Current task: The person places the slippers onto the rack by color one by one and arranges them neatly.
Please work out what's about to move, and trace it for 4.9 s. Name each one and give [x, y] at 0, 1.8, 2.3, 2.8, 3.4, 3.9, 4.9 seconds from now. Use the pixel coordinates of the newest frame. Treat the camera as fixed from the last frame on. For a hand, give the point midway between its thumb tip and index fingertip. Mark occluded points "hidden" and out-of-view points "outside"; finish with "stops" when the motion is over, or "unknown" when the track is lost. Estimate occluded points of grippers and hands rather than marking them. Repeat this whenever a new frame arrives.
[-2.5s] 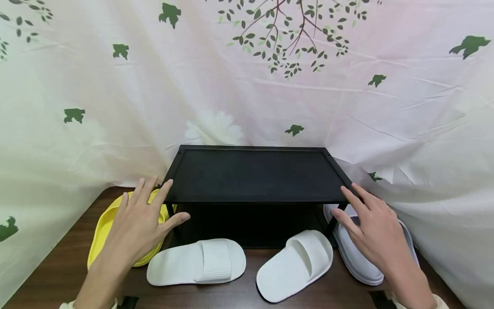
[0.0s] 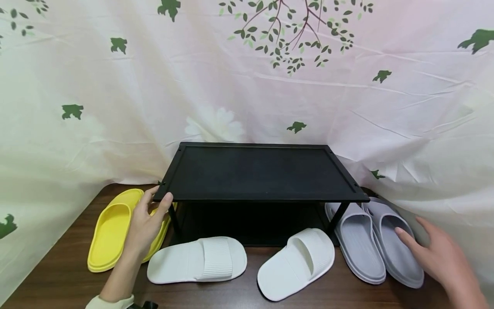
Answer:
gray slipper: [396, 243] [396, 243] hidden hidden [393, 225] [391, 217] [389, 199]
right hand: [416, 222] [422, 256] unknown

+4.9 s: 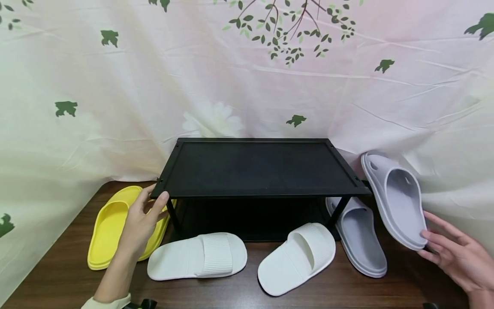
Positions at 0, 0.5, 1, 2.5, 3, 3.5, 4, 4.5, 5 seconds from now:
gray slipper: [394, 200] [395, 195] [396, 189] [364, 171] [350, 163] [337, 162] [331, 169] stops
right hand: [437, 225] [439, 221] [439, 216] [403, 194] [387, 181] [372, 176] [365, 180] [364, 185] [373, 186]

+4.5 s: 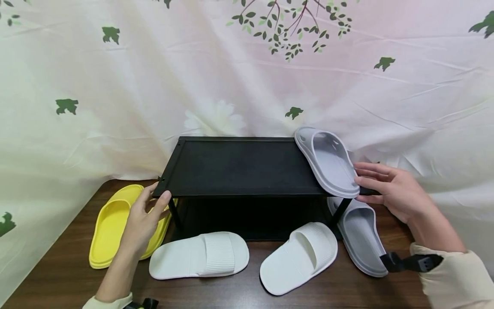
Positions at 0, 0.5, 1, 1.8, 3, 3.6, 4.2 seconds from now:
right hand: [361, 175] [369, 175] [392, 182] [398, 209] [401, 227] [395, 229] [387, 237]

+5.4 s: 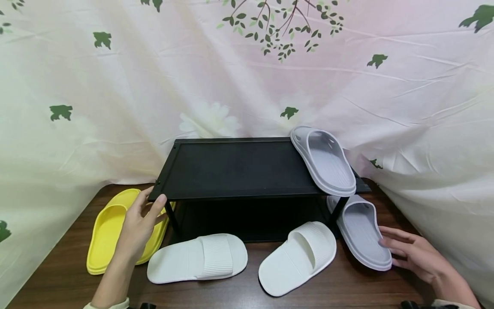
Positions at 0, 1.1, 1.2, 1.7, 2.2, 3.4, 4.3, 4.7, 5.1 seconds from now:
gray slipper: [360, 232] [372, 223] [373, 222] [376, 216] [379, 208] [385, 198] [393, 194] [396, 183] [380, 171]
right hand: [388, 238] [399, 229] [400, 229] [404, 225] [406, 221] [416, 215] [426, 211] [430, 202] [416, 188]

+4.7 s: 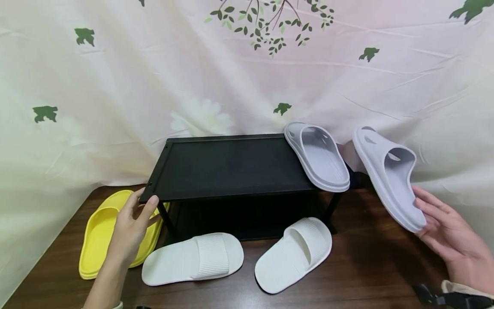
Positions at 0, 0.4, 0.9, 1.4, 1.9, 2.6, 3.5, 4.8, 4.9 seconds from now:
gray slipper: [389, 178] [373, 166] [355, 162] [339, 153] [325, 149] [307, 144] [277, 150] [272, 160] [272, 160]
right hand: [422, 195] [409, 182] [391, 175] [372, 163] [358, 159] [337, 151] [302, 151] [297, 157] [298, 156]

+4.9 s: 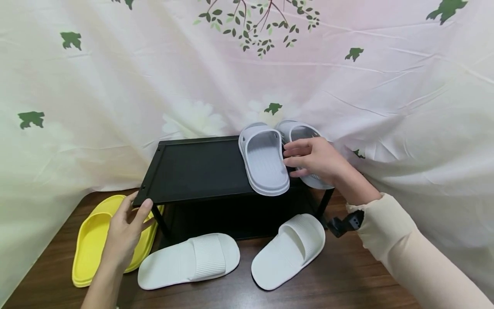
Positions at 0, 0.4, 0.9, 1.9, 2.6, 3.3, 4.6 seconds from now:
right hand: [288, 155] [296, 152] [320, 183] [337, 207] [333, 214] [330, 220] [326, 224]

